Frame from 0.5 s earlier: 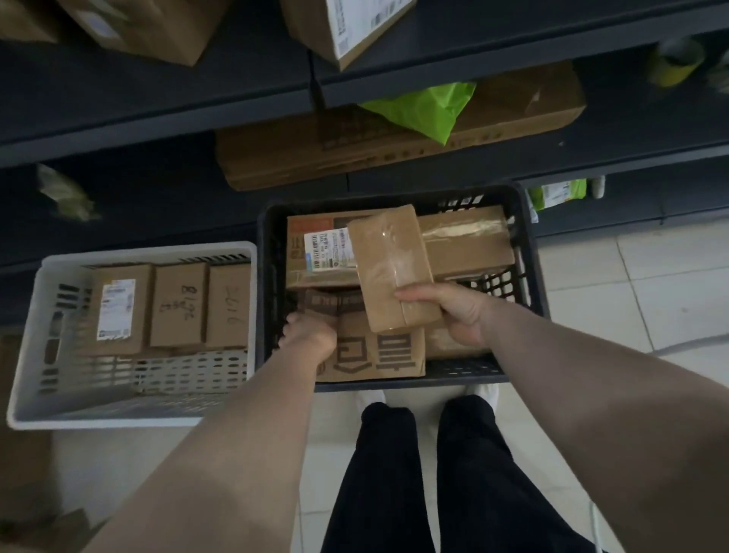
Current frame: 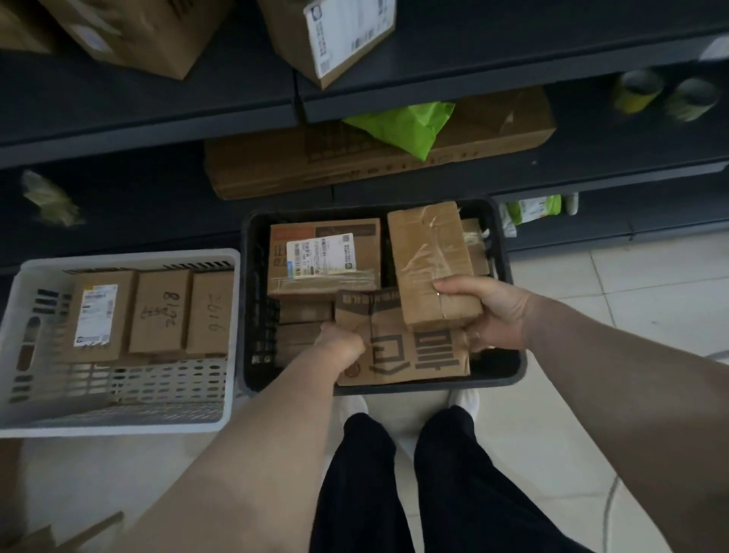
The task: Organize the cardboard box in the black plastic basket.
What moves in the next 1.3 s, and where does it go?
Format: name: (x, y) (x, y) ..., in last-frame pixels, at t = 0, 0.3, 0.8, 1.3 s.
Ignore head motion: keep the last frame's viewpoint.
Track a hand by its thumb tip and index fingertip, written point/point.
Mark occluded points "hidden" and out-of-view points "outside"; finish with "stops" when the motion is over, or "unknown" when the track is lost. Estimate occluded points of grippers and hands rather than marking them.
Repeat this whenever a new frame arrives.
small plain taped cardboard box: (433, 265) (481, 250) (442, 275) (305, 327)
cardboard box with large black printed characters: (402, 337) (453, 336) (451, 329) (451, 329)
left hand: (359, 343)/(338, 333) (407, 345)/(379, 310) (401, 341)/(366, 309) (283, 326)/(278, 326)
right hand: (434, 292)/(424, 290) (481, 279)/(465, 280) (447, 306)/(458, 291) (331, 367)/(332, 281)

